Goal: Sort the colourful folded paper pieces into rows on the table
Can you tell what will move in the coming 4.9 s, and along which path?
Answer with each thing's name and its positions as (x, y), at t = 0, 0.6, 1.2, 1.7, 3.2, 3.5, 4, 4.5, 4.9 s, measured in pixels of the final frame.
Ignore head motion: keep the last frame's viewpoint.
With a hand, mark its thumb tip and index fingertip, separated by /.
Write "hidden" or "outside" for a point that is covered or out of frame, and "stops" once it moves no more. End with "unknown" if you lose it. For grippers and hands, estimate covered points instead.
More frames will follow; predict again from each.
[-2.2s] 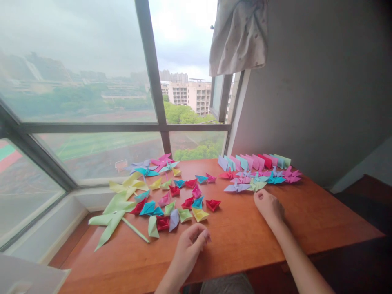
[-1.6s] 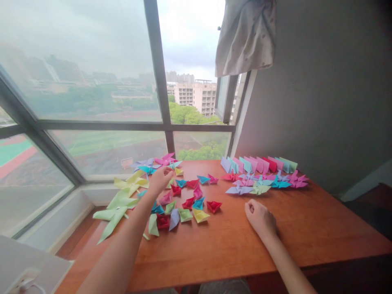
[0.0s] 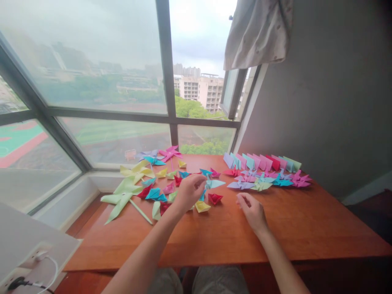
light blue paper crane: (211, 185) (219, 199) (216, 205) (218, 206) (222, 206) (213, 197) (219, 201) (265, 191) (278, 191)
left hand: (204, 183)/(209, 182) (218, 207)/(225, 207) (212, 209)/(214, 209) (218, 207)/(216, 212) (218, 204)/(215, 212) (207, 197)/(205, 208) (215, 206)/(213, 216) (219, 228)/(216, 237) (218, 228)/(216, 237)
right hand: (238, 196)/(236, 199) (222, 201)/(221, 200) (223, 206)/(222, 204) (225, 207)/(223, 203) (235, 204)/(233, 201) (237, 200)/(236, 202) (221, 209)/(220, 212) (268, 199)/(271, 207) (282, 196)/(284, 201)

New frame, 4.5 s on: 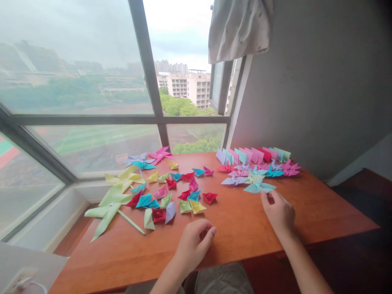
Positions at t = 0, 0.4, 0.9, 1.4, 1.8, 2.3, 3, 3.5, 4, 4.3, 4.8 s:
light blue paper crane: (258, 185) (271, 183) (269, 179) stops
turquoise paper crane: (143, 165) (143, 165) (143, 165) (143, 165) (143, 165) (143, 165) (149, 167) (166, 169) (207, 205) (207, 209) (208, 211)
left hand: (215, 229)/(213, 239) (214, 229)/(213, 239) (214, 229)/(213, 240) (213, 230)/(213, 240) (211, 227)/(211, 237) (164, 180)/(165, 182) (144, 162)/(145, 163) (159, 168)/(160, 169) (200, 205)/(203, 205) (200, 210)/(202, 211) (202, 212)/(204, 214)
right hand: (262, 193)/(265, 200) (275, 187)/(277, 192) (272, 183)/(273, 187) (272, 183)/(273, 187) (242, 192)/(242, 195) (227, 200)/(227, 206) (226, 198)/(226, 205) (226, 198)/(226, 203) (209, 205)/(209, 194) (205, 209)/(203, 204) (207, 212)/(204, 207)

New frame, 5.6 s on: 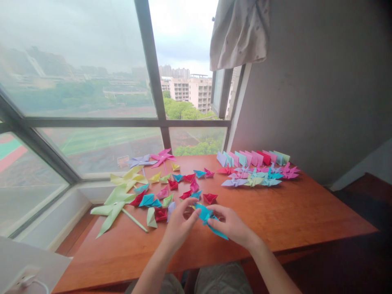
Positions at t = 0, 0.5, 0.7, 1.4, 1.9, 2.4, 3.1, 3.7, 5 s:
turquoise paper crane: (207, 217) (209, 217) (211, 218) (207, 210) (253, 192) (291, 185) (285, 181) stops
left hand: (200, 209)/(199, 203) (207, 224)/(205, 226) (207, 225)/(206, 230) (204, 216)/(204, 222) (207, 224)/(207, 231) (210, 223)/(208, 232) (210, 224)/(208, 233) (212, 221)/(211, 225) (207, 227)/(209, 232)
right hand: (207, 221)/(202, 210) (215, 214)/(215, 211) (217, 212)/(215, 210) (212, 217)/(212, 218) (257, 196)/(260, 203) (295, 189)/(297, 192) (288, 183)/(290, 185) (289, 185)/(289, 186) (218, 199)/(216, 195)

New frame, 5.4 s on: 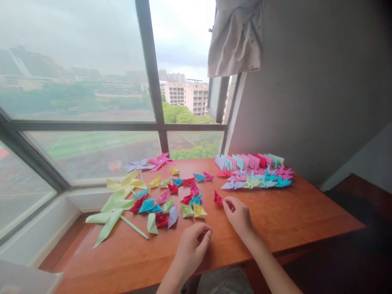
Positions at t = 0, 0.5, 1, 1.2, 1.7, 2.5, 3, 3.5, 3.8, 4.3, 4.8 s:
red paper boat: (218, 198) (240, 197) stops
yellow paper boat: (199, 212) (199, 212) (199, 212) (199, 212) (198, 207) (215, 222) (237, 200) (253, 196) stops
left hand: (210, 233)/(213, 238) (210, 235)/(214, 240) (210, 234)/(213, 237) (202, 225)/(205, 225) (207, 219)/(208, 218) (203, 222)/(208, 223) (202, 225)/(207, 224) stops
right hand: (225, 203)/(224, 204) (246, 202)/(245, 203) (248, 203)/(246, 201) (247, 204)/(245, 202) (246, 206)/(242, 204) (229, 224)/(224, 215) (249, 210)/(247, 210) (259, 201)/(258, 202) (258, 202)/(256, 198) (258, 202)/(255, 200) (246, 203)/(243, 199)

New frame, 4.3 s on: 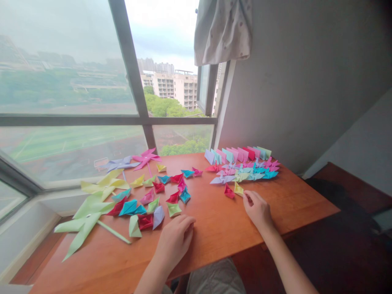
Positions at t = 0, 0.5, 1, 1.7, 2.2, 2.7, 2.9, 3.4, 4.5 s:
light green paper boat: (174, 210) (174, 210) (174, 210) (174, 210) (178, 205) (196, 211) (195, 208) (200, 220) (250, 189)
left hand: (190, 227)/(196, 225) (190, 226)/(196, 225) (190, 226)/(196, 225) (188, 224)/(194, 222) (183, 217)/(185, 217) (193, 226)/(198, 226) (191, 223)/(196, 222) (189, 223)/(196, 223) (187, 224)/(195, 220)
right hand: (245, 196)/(243, 194) (234, 197)/(231, 194) (235, 197)/(231, 197) (235, 197)/(232, 197) (241, 202)/(238, 201) (227, 212)/(223, 211) (214, 213)/(209, 208) (209, 219)/(206, 220) (256, 194)/(254, 192)

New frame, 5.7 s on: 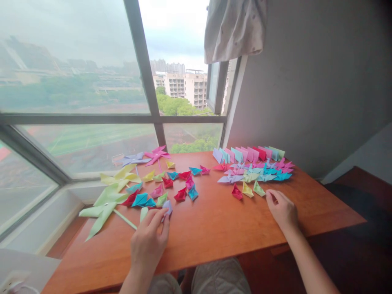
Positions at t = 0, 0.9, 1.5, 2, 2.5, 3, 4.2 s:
light green paper boat: (143, 214) (138, 211) (201, 224) (209, 226) (272, 188) stops
left hand: (166, 216)/(168, 210) (142, 213)/(136, 205) (200, 218)/(204, 215) (203, 216)/(207, 220) (200, 224)/(202, 223) (199, 224)/(201, 223) (169, 214)/(169, 202)
right hand: (269, 194)/(267, 192) (269, 194)/(267, 192) (230, 218)/(224, 210) (224, 226)/(220, 227) (280, 195)/(278, 194) (276, 195)/(274, 193) (280, 196)/(278, 192)

